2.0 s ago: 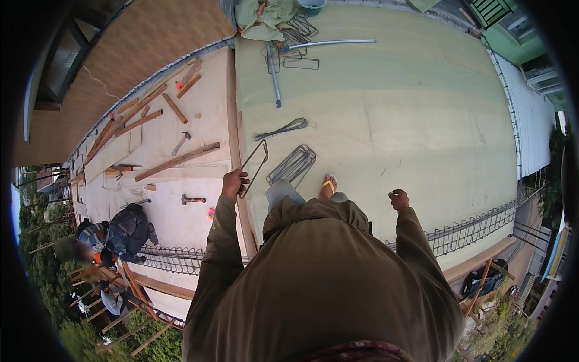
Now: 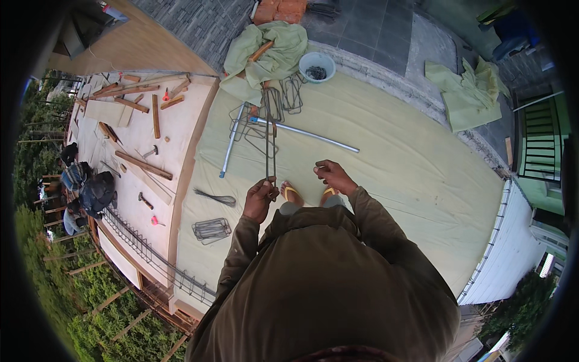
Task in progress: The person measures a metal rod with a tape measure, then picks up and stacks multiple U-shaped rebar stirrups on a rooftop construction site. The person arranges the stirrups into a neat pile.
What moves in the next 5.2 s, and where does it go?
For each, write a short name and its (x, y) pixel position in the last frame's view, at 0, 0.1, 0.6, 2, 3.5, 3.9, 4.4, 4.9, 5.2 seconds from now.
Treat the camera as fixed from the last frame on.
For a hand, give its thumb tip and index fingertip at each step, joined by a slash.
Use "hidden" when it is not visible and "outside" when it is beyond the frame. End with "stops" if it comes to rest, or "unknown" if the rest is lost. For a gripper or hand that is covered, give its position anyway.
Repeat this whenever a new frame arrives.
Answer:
bundle of rebar stirrups: (271, 140) (287, 136) (304, 130) (252, 218) (307, 227) (272, 209) (259, 165) (254, 155) (258, 162)
rectangular rebar stirrup: hidden hidden hidden hidden hidden hidden (290, 94) (296, 94) (272, 109)
left hand: (267, 181)/(274, 179) (277, 174)/(286, 171) (288, 160)/(291, 153) (265, 215)/(260, 213) (312, 213)/(313, 222) (273, 200)/(273, 204) (257, 165)/(259, 166) (251, 155)/(250, 155) (254, 160)/(255, 159)
right hand: (317, 170)/(317, 167) (302, 156)/(300, 158) (296, 165)/(317, 135) (315, 193)/(323, 191) (325, 160)/(334, 155) (300, 122)/(304, 123) (296, 107)/(299, 105) (299, 98)/(298, 98) (286, 115)/(285, 117)

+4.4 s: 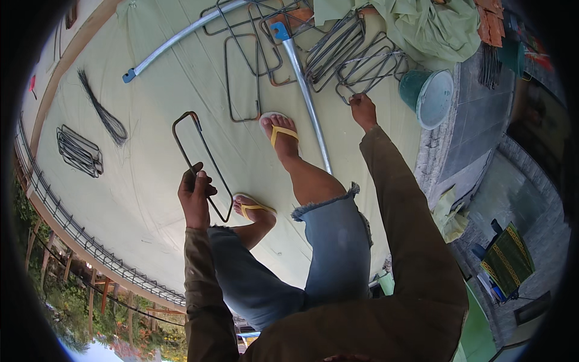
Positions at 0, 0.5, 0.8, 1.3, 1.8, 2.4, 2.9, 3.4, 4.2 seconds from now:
bundle of rebar stirrups: (203, 167) (208, 122) (204, 128) (205, 129) (199, 136) (204, 135) (199, 132) stops
rectangular rebar stirrup: (369, 72) (373, 84) (336, 76) (210, 117) (209, 123) (207, 132) hidden hidden hidden
pair of rebar stirrups: (333, 50) (333, 50) (333, 50) (333, 50) (333, 50) (333, 50) (333, 50) (332, 49) (351, 92)
left hand: (200, 172)/(201, 165) (201, 122)/(199, 110) (200, 120)/(203, 115) (197, 125)/(201, 120) (193, 130)/(197, 124) (196, 129)/(203, 126) (187, 128)/(192, 126) (188, 126)/(193, 125) (191, 125)/(197, 124)
right hand: (351, 98)/(355, 98) (370, 95)/(368, 90) (340, 118)/(332, 115) (223, 140)/(219, 139) (222, 140)/(221, 141) (219, 153)/(218, 147) (253, 109)/(250, 103) (321, 61)/(327, 54) (340, 117)/(336, 109)

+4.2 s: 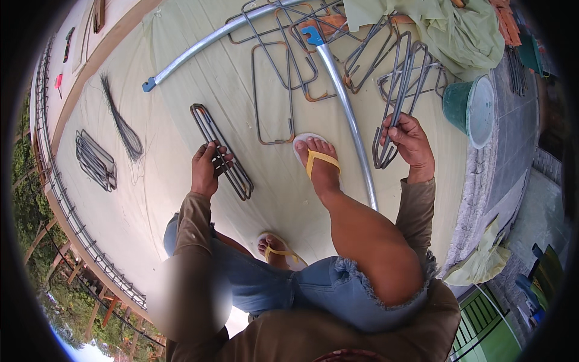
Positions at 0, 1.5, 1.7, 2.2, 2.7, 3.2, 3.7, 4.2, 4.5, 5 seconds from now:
bundle of rebar stirrups: (222, 151) (222, 164) (222, 163) (217, 165) (225, 170) (225, 168) (212, 164) (220, 161) (222, 162) (225, 161)
pair of rebar stirrups: (400, 101) (240, 151) (244, 148) (221, 131) (219, 157) (221, 145) (243, 117) (232, 149) (232, 149) (251, 125)
left hand: (211, 143)/(219, 143) (222, 158)/(224, 157) (220, 158)/(221, 158) (217, 156)/(216, 160) (231, 163)/(226, 164) (213, 158)/(224, 159) (204, 156)/(211, 152) (217, 156)/(223, 156) (222, 155)/(227, 154) (223, 153)/(228, 152)
right hand: (393, 129)/(386, 121) (244, 165)/(247, 164) (247, 160)/(250, 160) (242, 142)/(246, 132) (238, 166)/(228, 161) (246, 147)/(247, 135) (241, 129)/(253, 121) (234, 163)/(244, 154) (234, 164)/(243, 156) (263, 127)/(260, 124)

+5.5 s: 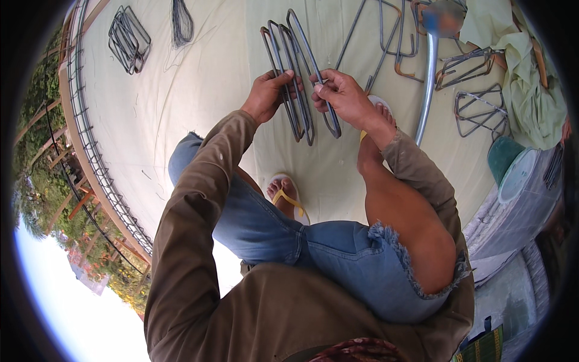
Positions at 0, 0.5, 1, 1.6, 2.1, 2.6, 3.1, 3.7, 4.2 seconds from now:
small bunch of rebar stirrups: (464, 69) (464, 69) (473, 70) (480, 88) (359, 59) (330, 74) (333, 49) (317, 84) (316, 83)
left hand: (290, 72)/(294, 75) (288, 71)/(296, 75) (284, 73)/(290, 75) (284, 74)/(289, 76) (298, 68)/(299, 73) (303, 73)/(302, 74) (305, 75)/(304, 76) (296, 67)/(300, 73) (294, 71)/(294, 72)
right hand: (318, 86)/(312, 82) (306, 103)/(301, 90) (464, 67)/(469, 67) (474, 93)/(470, 85) (366, 81)/(361, 71) (324, 100)/(327, 98) (320, 55)/(322, 57) (318, 117)/(318, 106) (312, 115)/(312, 102)

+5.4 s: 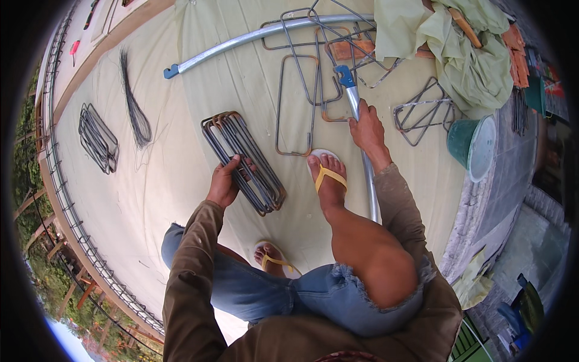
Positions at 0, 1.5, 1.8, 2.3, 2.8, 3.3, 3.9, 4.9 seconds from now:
silver rebar bender with blue head: (365, 149) (378, 187) stops
rectangular rebar stirrup: hidden (332, 133) (334, 133) (259, 153) (257, 153) (271, 128) (258, 150) (262, 149)
rectangular rebar stirrup: (344, 32) (344, 32) (344, 32) (344, 32) (344, 32) (344, 32) (344, 32) (345, 47)
right hand: (353, 121)/(363, 104) (302, 172)/(310, 162) (346, 155)/(352, 163) (289, 209)/(285, 200) (284, 197)/(280, 185) (324, 170)/(312, 161) (298, 196)/(295, 187) (371, 85)/(364, 82)

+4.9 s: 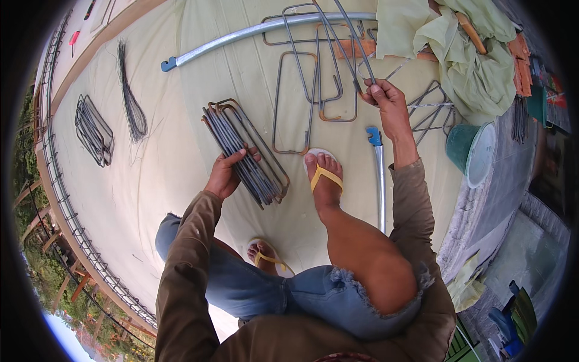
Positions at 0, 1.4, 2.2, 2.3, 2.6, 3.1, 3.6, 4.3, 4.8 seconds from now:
bundle of rebar stirrups: (245, 153) (242, 156) (242, 157) (243, 157) (242, 157) (243, 156) (240, 158) (231, 160) (235, 161)
rectangular rebar stirrup: (348, 45) (256, 149) hidden hidden hidden hidden hidden hidden hidden
rectangular rebar stirrup: (312, 52) (311, 55) (330, 64) (324, 68) (326, 59) (326, 59) (326, 59) (326, 59) (303, 64)
rectangular rebar stirrup: (295, 102) (295, 102) (295, 102) (295, 102) (296, 102) (321, 95) (319, 99) (318, 102) (313, 102)
left hand: (243, 150)/(246, 145) (240, 154)/(245, 149) (239, 153)/(245, 151) (239, 153)/(245, 151) (239, 152)/(245, 150) (241, 153)/(245, 151) (238, 153)/(240, 153) (222, 155)/(197, 164) (267, 78)/(232, 61)
right hand: (373, 85)/(366, 82) (331, 78)/(339, 65) (331, 86)/(339, 81) (312, 117)/(322, 114) (303, 131)/(314, 129) (341, 100)/(339, 104) (332, 119)/(331, 123) (335, 116)/(328, 122) (354, 137)/(346, 142)

